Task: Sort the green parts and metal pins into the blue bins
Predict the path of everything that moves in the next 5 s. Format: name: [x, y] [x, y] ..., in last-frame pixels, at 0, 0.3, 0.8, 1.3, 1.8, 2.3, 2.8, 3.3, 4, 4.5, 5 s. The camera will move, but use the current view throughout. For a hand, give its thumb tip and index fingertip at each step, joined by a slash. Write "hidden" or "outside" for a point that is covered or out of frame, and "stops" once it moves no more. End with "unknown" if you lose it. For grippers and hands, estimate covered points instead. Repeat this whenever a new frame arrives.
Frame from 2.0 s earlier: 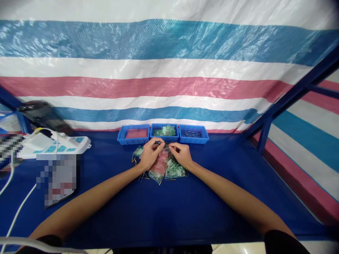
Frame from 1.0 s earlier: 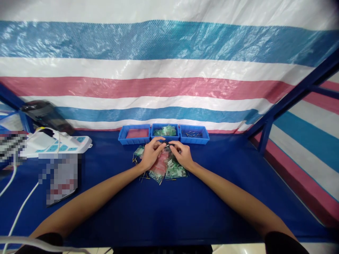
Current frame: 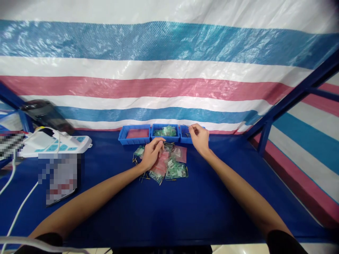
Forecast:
left hand: [162, 141]/[165, 141] [162, 142]/[165, 142] [163, 142]/[165, 142] [165, 144]/[166, 141] [166, 145]/[166, 145] [163, 142]/[164, 142] [166, 145]/[167, 139] [167, 146]/[167, 140] [168, 147]/[167, 144] [167, 146]/[166, 149] [166, 145]/[168, 145]
right hand: [190, 127]/[188, 130] [184, 136]/[182, 137] [175, 151]/[172, 151] [173, 144]/[171, 144] [171, 146]/[170, 145] [172, 146]/[169, 147] [172, 147]/[169, 144] [170, 148]/[168, 147] stops

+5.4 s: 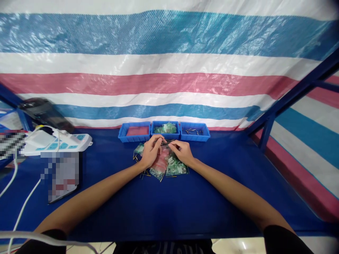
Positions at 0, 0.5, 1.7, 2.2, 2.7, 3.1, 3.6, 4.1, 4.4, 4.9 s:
left hand: [161, 139]/[164, 139] [165, 140]/[167, 136] [167, 144]/[167, 143] [164, 140]/[164, 140] [161, 138]/[164, 134] [163, 139]/[165, 135] [165, 141]/[167, 138] [167, 143]/[167, 143] [166, 142]/[164, 149] [164, 141]/[165, 145]

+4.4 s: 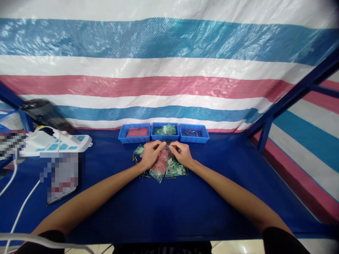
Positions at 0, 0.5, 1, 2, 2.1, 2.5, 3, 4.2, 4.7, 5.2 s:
thin metal pin: [168, 145] [168, 143] [179, 127] hidden hidden hidden hidden hidden hidden hidden
left hand: [165, 143]/[164, 150] [164, 142]/[165, 147] [158, 139]/[163, 143] [155, 176]/[158, 151] [158, 175]/[159, 151] [162, 173]/[160, 151] [156, 167]/[157, 152] [164, 140]/[166, 141] [165, 138]/[165, 139] [161, 135]/[162, 136]
right hand: [170, 147]/[169, 148] [171, 144]/[169, 148] [180, 128]/[177, 129] [168, 175]/[170, 150] [168, 173]/[169, 149] [169, 169]/[170, 148] [172, 177]/[175, 174] [167, 141]/[168, 141] [169, 139]/[168, 139] [173, 139]/[171, 140]

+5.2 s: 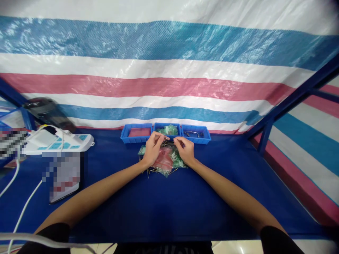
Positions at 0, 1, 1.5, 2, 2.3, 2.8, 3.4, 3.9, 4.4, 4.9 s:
left hand: [164, 136]/[164, 137] [170, 142]/[170, 138] [169, 142]/[169, 145] [168, 140]/[170, 140] [165, 138]/[167, 141] [169, 141]/[171, 138] [170, 142]/[170, 139] [171, 143]/[170, 145] [166, 140]/[168, 140] [166, 139]/[169, 137]

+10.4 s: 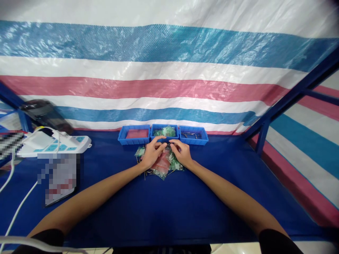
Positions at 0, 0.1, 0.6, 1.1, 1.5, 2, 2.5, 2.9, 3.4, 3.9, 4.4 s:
thin metal pin: [168, 143] [168, 144] [169, 143] [172, 141] [188, 125] hidden hidden hidden hidden hidden hidden
green part in clear bag: hidden hidden hidden hidden [176, 162] [176, 162] [170, 142] [170, 145] [169, 146] [168, 144] [167, 143]
left hand: [167, 144]/[167, 139] [167, 144]/[167, 139] [167, 144]/[166, 145] [165, 142]/[166, 143] [165, 142]/[166, 144] [165, 142]/[166, 144] [167, 144]/[165, 149] [167, 145]/[162, 153] [168, 146]/[166, 148] [169, 146]/[166, 149] [167, 145]/[163, 150]
right hand: [172, 145]/[169, 142] [170, 146]/[168, 144] [172, 144]/[170, 145] [174, 140]/[173, 143] [189, 126]/[186, 128] [175, 151]/[173, 152] [174, 139]/[173, 140] [171, 144]/[174, 149] [170, 145]/[175, 151] [171, 144]/[174, 152] [168, 147]/[173, 152]

